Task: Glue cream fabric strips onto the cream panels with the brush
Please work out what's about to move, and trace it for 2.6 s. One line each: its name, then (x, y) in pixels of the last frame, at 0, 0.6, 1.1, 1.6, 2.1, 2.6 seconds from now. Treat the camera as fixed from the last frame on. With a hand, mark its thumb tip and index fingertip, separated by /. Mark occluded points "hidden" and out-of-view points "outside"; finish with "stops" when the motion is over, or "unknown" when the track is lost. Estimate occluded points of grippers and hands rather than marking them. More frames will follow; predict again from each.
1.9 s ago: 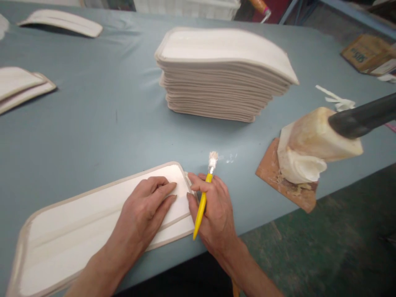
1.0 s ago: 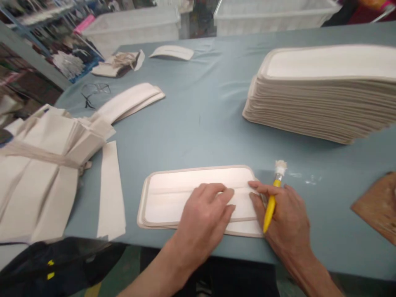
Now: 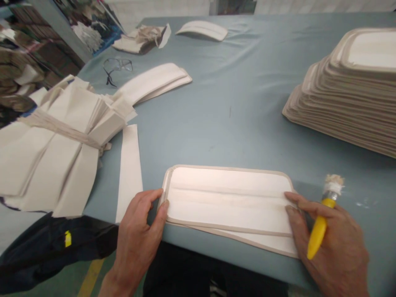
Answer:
left hand: (164, 203)/(162, 193) (160, 200)/(163, 191) (163, 198)/(167, 188) (186, 196)/(190, 184) (218, 193)/(219, 185) (244, 219)/(245, 201)
right hand: (289, 208)/(287, 203) (286, 207)/(288, 203) (285, 207)/(290, 203) (290, 206)/(298, 205) (292, 205)/(298, 207) (292, 209)/(297, 203)

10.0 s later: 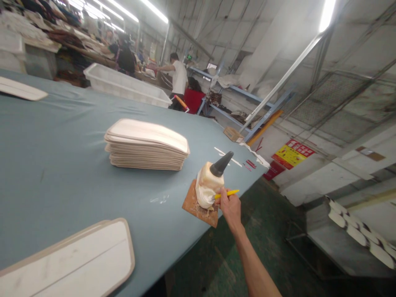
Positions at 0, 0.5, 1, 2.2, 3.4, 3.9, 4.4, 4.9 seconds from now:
yellow-handled glue brush: (225, 195) (237, 206) (181, 221) outside (154, 237) outside outside outside
right hand: (221, 185)/(220, 195) (241, 194)/(234, 202) (178, 209)/(181, 215) outside (143, 225)/(150, 235) outside outside outside

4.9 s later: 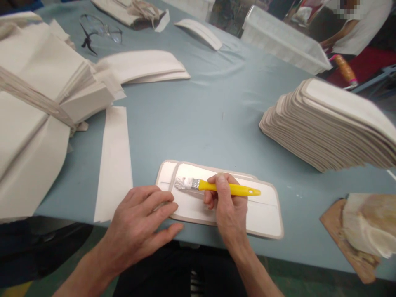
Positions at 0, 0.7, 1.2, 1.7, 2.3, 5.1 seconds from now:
yellow-handled glue brush: (217, 187) (216, 190) (235, 195) (245, 199) (254, 206) (381, 243)
left hand: (176, 214)/(175, 207) (175, 213)/(176, 210) (172, 212)/(176, 208) (172, 211)/(176, 207) (166, 216)/(173, 208) unknown
right hand: (219, 171)/(208, 184) (219, 174)/(209, 187) (235, 179)/(222, 192) (244, 183)/(230, 195) (263, 191)/(244, 202) outside/(372, 241)

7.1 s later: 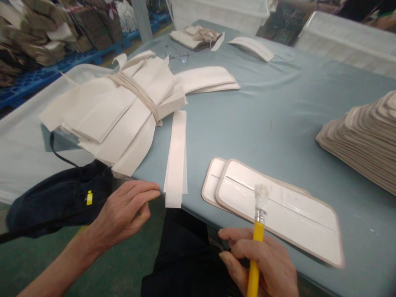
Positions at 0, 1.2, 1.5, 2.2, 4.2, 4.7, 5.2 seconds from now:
yellow-handled glue brush: (257, 241) (269, 259) (268, 261) (283, 257) (346, 254) (340, 276) outside
cream fabric strip: (177, 157) (178, 156) (177, 158) (226, 196) (314, 265) (316, 260) (319, 254)
left hand: (145, 199)/(158, 196) (169, 198)/(175, 192) (167, 194)/(172, 193) (222, 236)/(230, 235) unknown
right hand: (226, 250)/(232, 260) (238, 258)/(244, 270) (240, 260)/(245, 272) (245, 241)/(260, 257) (314, 245)/(312, 257) (321, 264)/(291, 253) outside

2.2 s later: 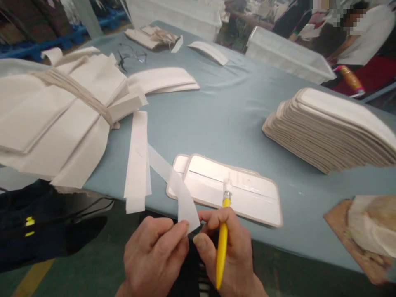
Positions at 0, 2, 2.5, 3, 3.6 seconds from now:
yellow-handled glue brush: (223, 231) (271, 216) (268, 234) (341, 278) (311, 263)
cream fabric strip: (179, 190) (248, 231) (245, 226) (242, 220) (252, 209)
right hand: (193, 226)/(207, 237) (249, 215)/(250, 225) (252, 228)/(237, 227) (306, 255)/(288, 249) (284, 234)/(297, 246)

